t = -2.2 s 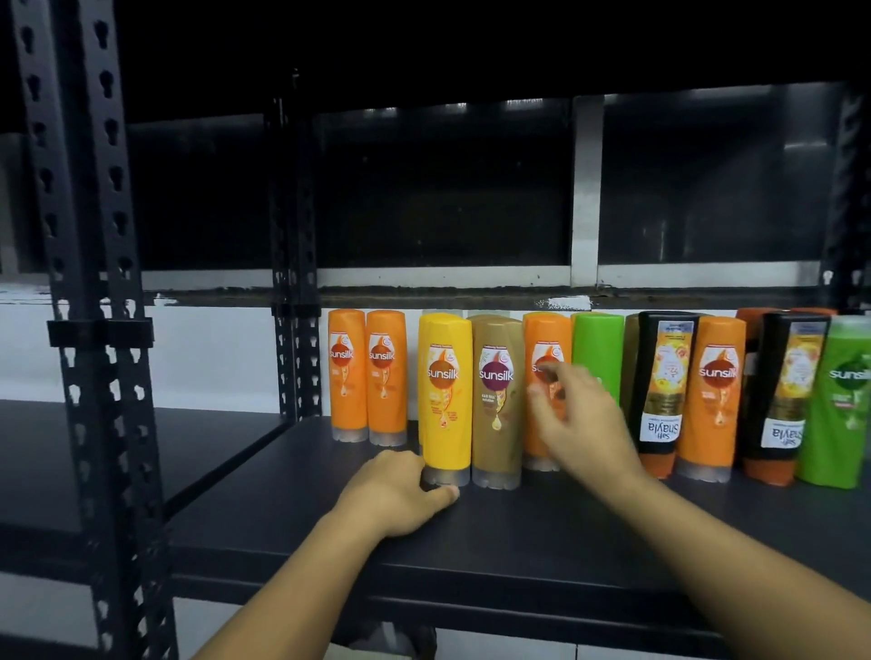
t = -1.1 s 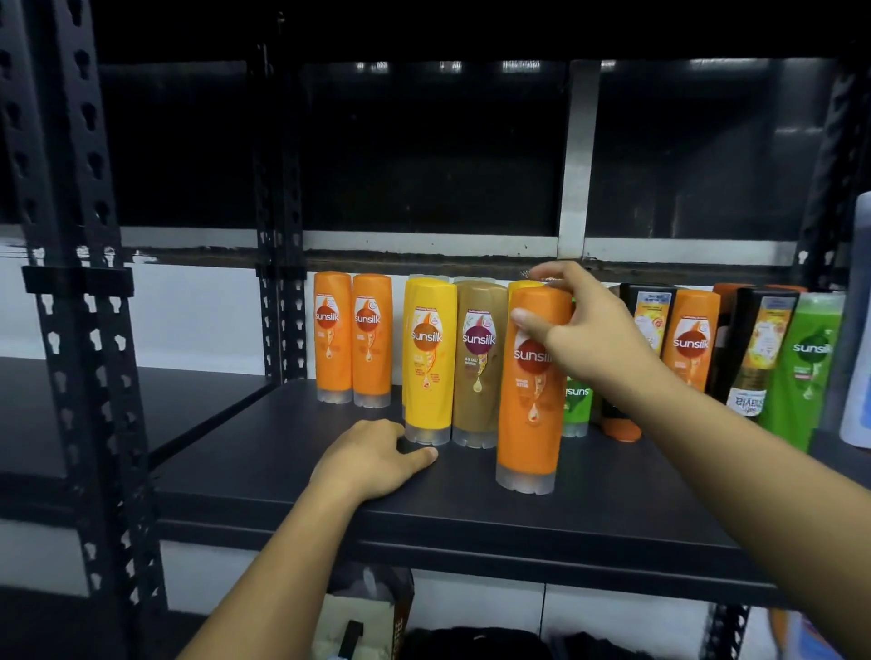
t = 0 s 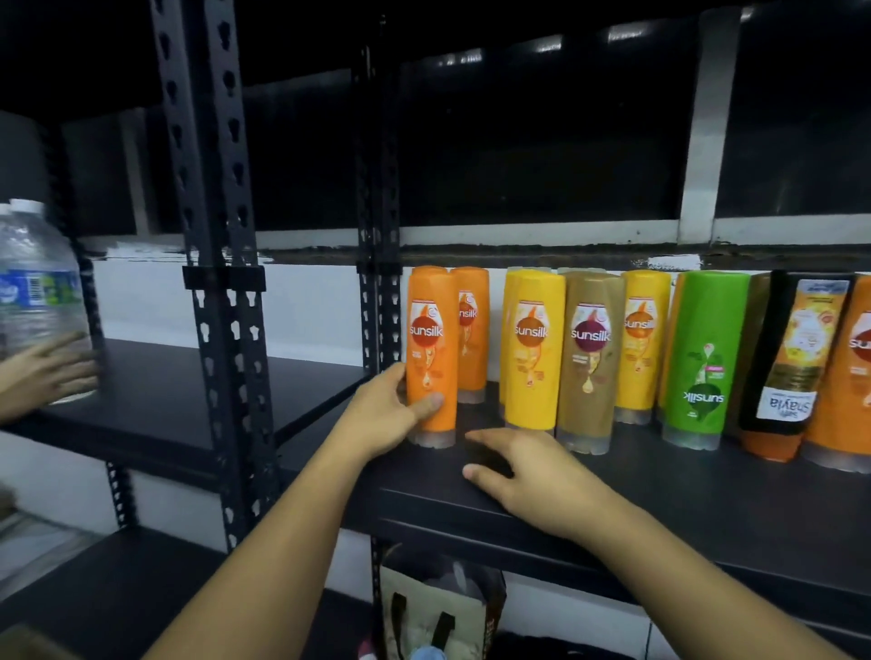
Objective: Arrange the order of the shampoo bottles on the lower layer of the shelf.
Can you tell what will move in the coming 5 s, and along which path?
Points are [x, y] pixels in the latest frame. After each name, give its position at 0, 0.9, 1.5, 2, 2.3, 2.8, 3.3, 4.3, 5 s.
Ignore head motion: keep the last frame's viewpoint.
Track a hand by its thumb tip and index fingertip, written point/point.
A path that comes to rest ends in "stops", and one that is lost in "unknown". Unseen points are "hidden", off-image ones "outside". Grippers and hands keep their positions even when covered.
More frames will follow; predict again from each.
orange Sunsilk bottle: [431, 357] [422, 337] stops
orange Sunsilk bottle: [849, 374] [849, 374] [849, 374] [849, 374] [849, 374] [849, 374] outside [825, 425] [460, 355]
left hand: [446, 392]/[429, 366] [430, 373]/[409, 344] [423, 399]/[409, 410] [592, 491]/[590, 479] [786, 528]/[774, 506] [813, 515]/[779, 479] [813, 519]/[776, 483] [731, 539]/[716, 505] [467, 391]/[443, 350]
right hand: [463, 466]/[466, 431] [455, 477]/[458, 439] [471, 460]/[484, 453] [601, 489]/[587, 479] [816, 518]/[788, 486] [856, 431]/outside [840, 440]/outside [770, 509]/[781, 435] [497, 471]/[491, 447]

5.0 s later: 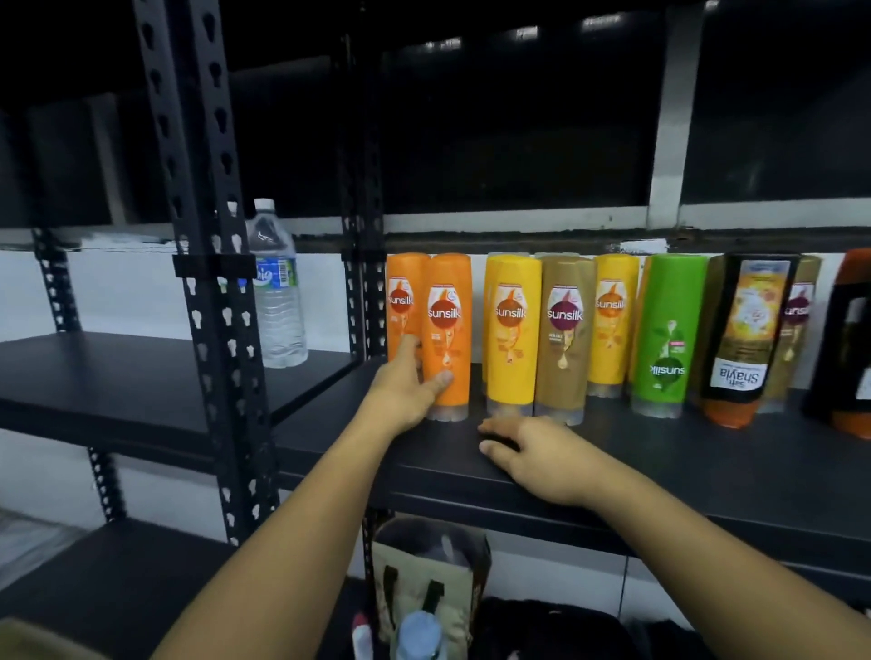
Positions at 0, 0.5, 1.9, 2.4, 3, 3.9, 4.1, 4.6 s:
orange Sunsilk bottle: [446, 336] [451, 328] [459, 320] stops
yellow Sunsilk bottle: [512, 336] [512, 336] [515, 339] [514, 339] [514, 340] [550, 356] [610, 366] [764, 372]
yellow Sunsilk bottle: [489, 327] [489, 327] [489, 327] [494, 306] [495, 314] hidden hidden hidden
gold Sunsilk bottle: [565, 339] [565, 339] [566, 342] [565, 343] [565, 344] [613, 363] [685, 376] [864, 387]
gold Sunsilk bottle: hidden hidden hidden hidden hidden hidden [656, 319] [824, 325]
left hand: [453, 370]/[430, 333] [457, 359]/[429, 323] [536, 349]/[498, 319] [530, 340]/[483, 308] [534, 331]/[500, 314] [575, 358]/[546, 325] [644, 374]/[602, 334] [830, 396]/[744, 343]
right hand: [482, 442]/[476, 421] [480, 442]/[474, 419] [556, 352]/[606, 330] [557, 330]/[571, 321] [560, 337]/[565, 311] [596, 369]/[623, 321] [666, 381]/[691, 327] [845, 396]/[866, 341]

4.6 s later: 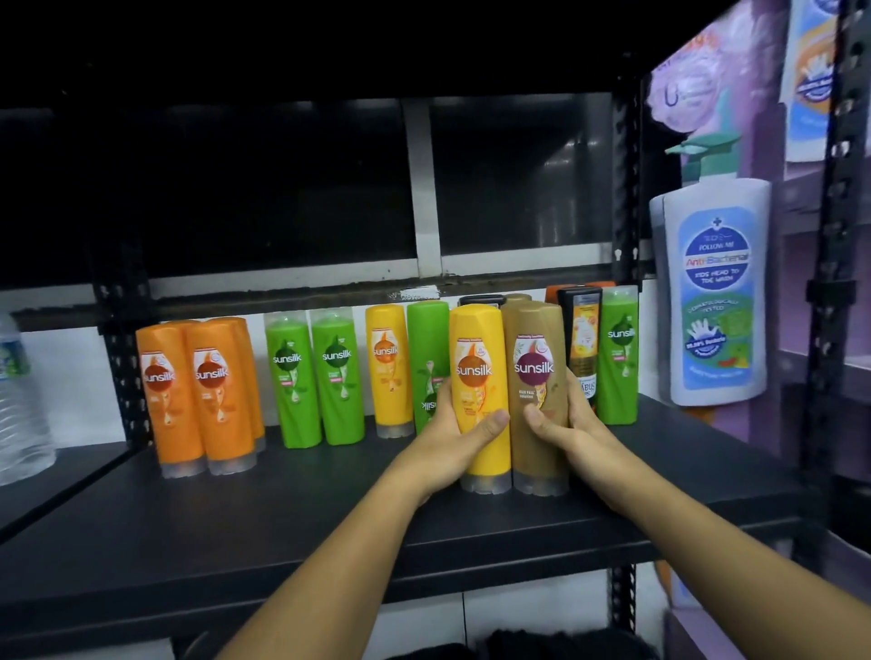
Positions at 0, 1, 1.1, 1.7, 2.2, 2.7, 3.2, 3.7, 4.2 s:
green Sunsilk bottle: [429, 365] [429, 365] [429, 365] [426, 375] [407, 383] [341, 396] [311, 397] [319, 398] [334, 401]
left hand: [511, 412]/[472, 373] [394, 485]/[393, 472] [385, 484]/[388, 472] [441, 410]/[416, 407] [415, 425]/[398, 407] [317, 414]/[307, 397] [305, 376]/[251, 332] [319, 359]/[265, 292] [334, 358]/[282, 313]
right hand: [522, 410]/[540, 361] [397, 506]/[396, 471] [379, 504]/[381, 474] [378, 516]/[381, 476] stops

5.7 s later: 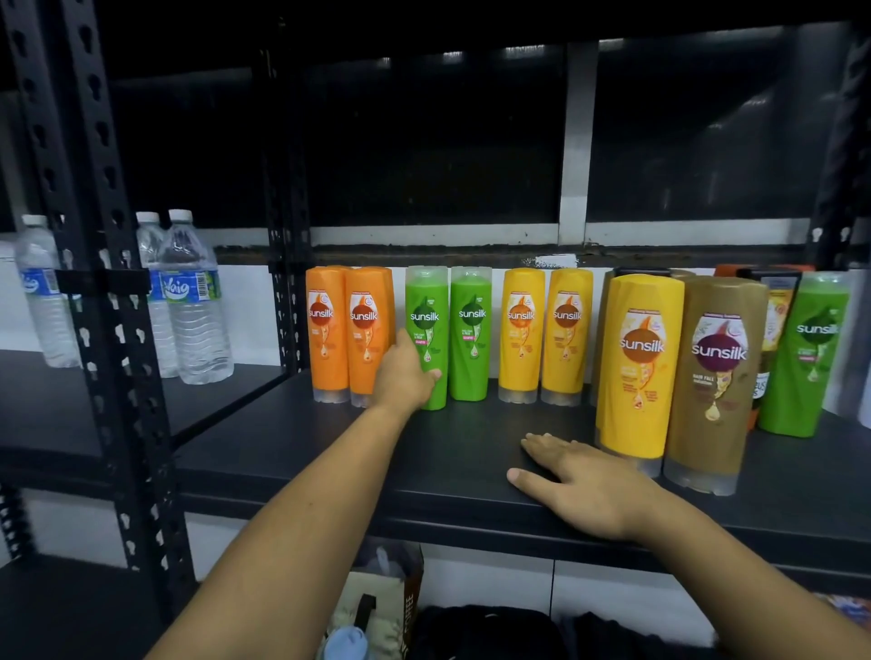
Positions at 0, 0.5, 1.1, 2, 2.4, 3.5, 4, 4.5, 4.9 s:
green Sunsilk bottle: [806, 354] [806, 354] [806, 354] [806, 354] [808, 352] [667, 403] [482, 349] [469, 340] [467, 340]
left hand: [438, 374]/[416, 344] [461, 406]/[443, 379] [761, 539]/[749, 532] outside/[828, 481] outside/[824, 480] [543, 474]/[539, 470] [443, 439]/[440, 427] stops
right hand: [513, 469]/[518, 430] [527, 467]/[522, 433] [781, 520]/[762, 516] [782, 406]/[839, 382] [772, 407]/[826, 382] [660, 488]/[666, 424] [477, 406]/[493, 373] [467, 392]/[482, 368] [465, 413]/[485, 409]

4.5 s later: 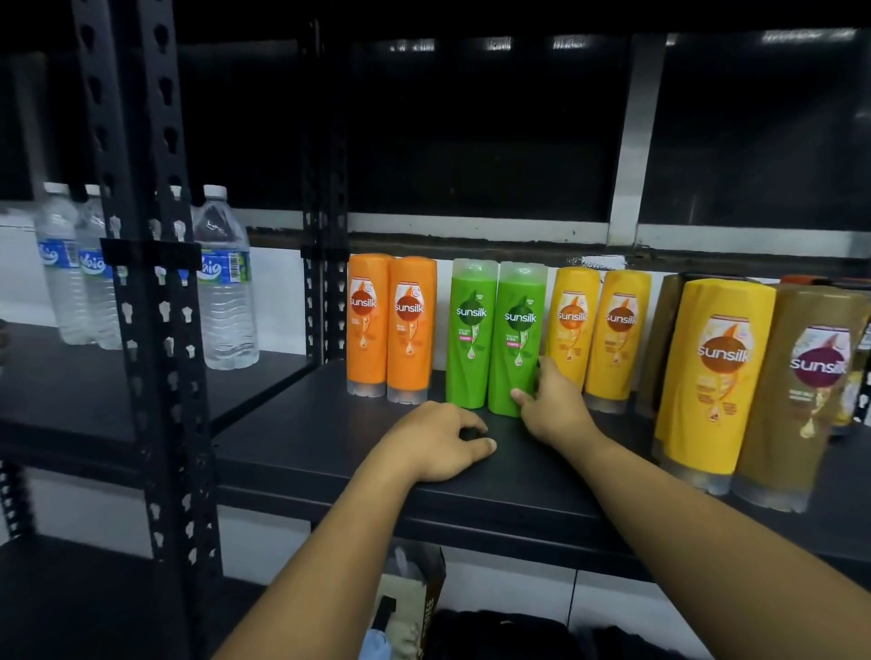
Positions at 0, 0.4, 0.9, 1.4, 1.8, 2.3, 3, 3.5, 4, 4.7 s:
yellow Sunsilk bottle: [717, 384] [717, 384] [717, 384] [717, 384] [725, 386] [732, 386] [672, 362] [645, 346] [658, 355] [658, 355]
yellow Sunsilk bottle: [671, 374] [671, 374] hidden hidden hidden hidden [580, 351] [575, 344] stops
gold Sunsilk bottle: [803, 397] [803, 397] [803, 397] [803, 397] [803, 399] [858, 406] [849, 401] stops
left hand: [494, 442]/[486, 428] [492, 443]/[483, 428] [552, 473]/[542, 444] [703, 461]/[661, 441] [715, 442]/[679, 398] [728, 449]/[690, 399] [589, 402]/[563, 360] [574, 391]/[546, 347] [579, 384]/[573, 377] [661, 470]/[653, 448]
right hand: [513, 394]/[528, 370] [513, 416]/[532, 412] [606, 498]/[582, 462] [790, 500]/[790, 501] [774, 452]/[829, 399] [817, 445]/outside [634, 407]/[675, 366] [607, 392]/[645, 359] [617, 409]/[634, 415] [695, 489]/[679, 457]

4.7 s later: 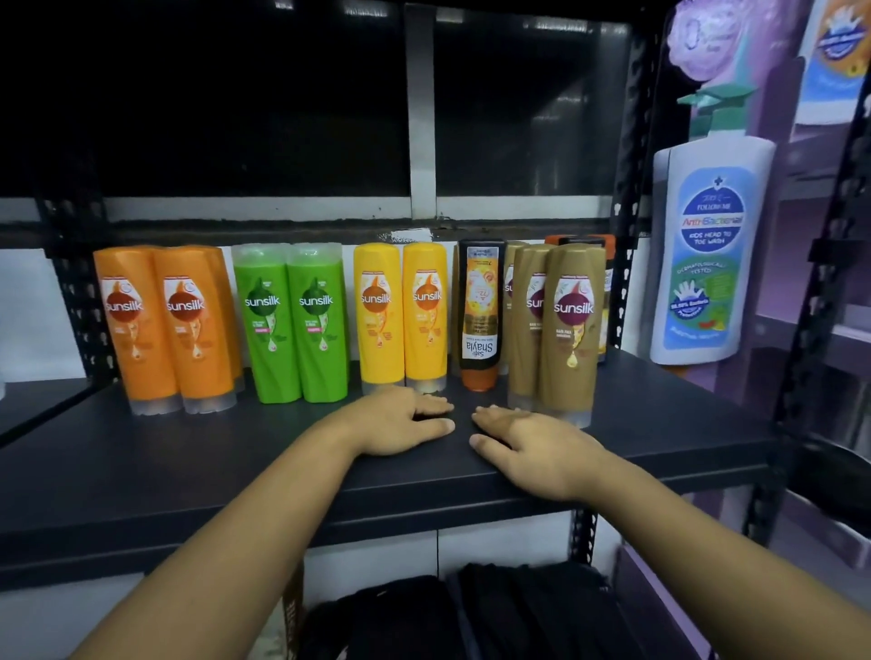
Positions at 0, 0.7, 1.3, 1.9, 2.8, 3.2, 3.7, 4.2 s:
black Shayla bottle with orange cap: [480, 316] [482, 319] [472, 327] [478, 341] [518, 347] [595, 348] [640, 332] [624, 322]
left hand: [453, 424]/[453, 404] [507, 272]/[500, 232] [497, 274]/[483, 235] [492, 363]/[476, 323] [488, 427]/[494, 411] [486, 425]/[483, 412] [495, 428]/[491, 417] [538, 332]/[530, 335]
right hand: [473, 436]/[471, 408] [475, 433]/[473, 404] [481, 424]/[483, 385] [488, 408]/[510, 354] [503, 419]/[522, 369] [579, 426]/[600, 379] [634, 394]/[653, 365] [615, 376]/[638, 359]

